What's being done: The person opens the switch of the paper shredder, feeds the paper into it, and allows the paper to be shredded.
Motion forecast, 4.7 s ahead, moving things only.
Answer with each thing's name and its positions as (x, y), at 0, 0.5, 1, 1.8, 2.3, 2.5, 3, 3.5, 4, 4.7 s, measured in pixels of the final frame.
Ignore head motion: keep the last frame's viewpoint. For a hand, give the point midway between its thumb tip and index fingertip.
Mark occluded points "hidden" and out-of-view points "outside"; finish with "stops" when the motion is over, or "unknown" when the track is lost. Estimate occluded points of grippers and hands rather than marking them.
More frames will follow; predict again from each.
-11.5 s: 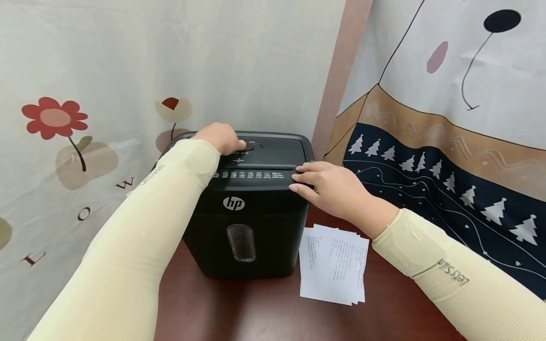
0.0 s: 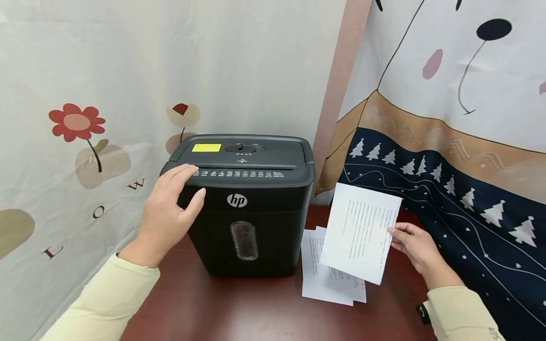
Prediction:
printed white paper sheet: (361, 232) (366, 217) (367, 204) (351, 186) (329, 175) (321, 173) (303, 164) (292, 147) (273, 130) (256, 121)
left hand: (190, 180) (206, 171) (228, 170) (250, 163) (260, 160) (262, 160) (256, 158) (243, 144) (224, 126) (209, 117)
right hand: (382, 228) (391, 211) (395, 198) (380, 176) (361, 165) (352, 162) (337, 154) (328, 137) (309, 122) (290, 113)

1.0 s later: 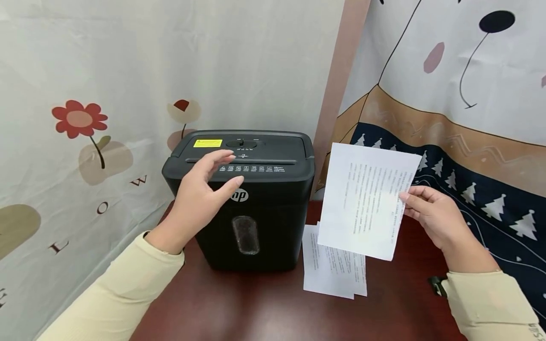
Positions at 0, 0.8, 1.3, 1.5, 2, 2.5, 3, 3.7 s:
printed white paper sheet: (367, 199) (351, 180) (329, 170) (321, 167) (303, 159) (293, 142) (274, 125) (256, 116)
left hand: (229, 166) (251, 158) (261, 155) (263, 155) (257, 154) (243, 139) (225, 122) (210, 113)
right hand: (394, 192) (379, 171) (361, 160) (352, 157) (337, 149) (328, 132) (309, 117) (290, 109)

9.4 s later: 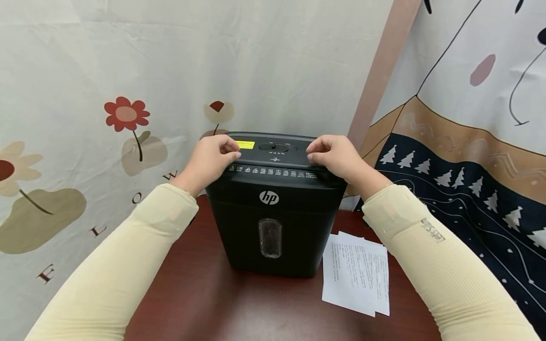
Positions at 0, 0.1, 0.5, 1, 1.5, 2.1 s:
left hand: (230, 153) (230, 154) (227, 158) (225, 167) (218, 174) (216, 180)
right hand: (301, 155) (304, 154) (322, 151) (342, 154) (357, 166) (364, 181)

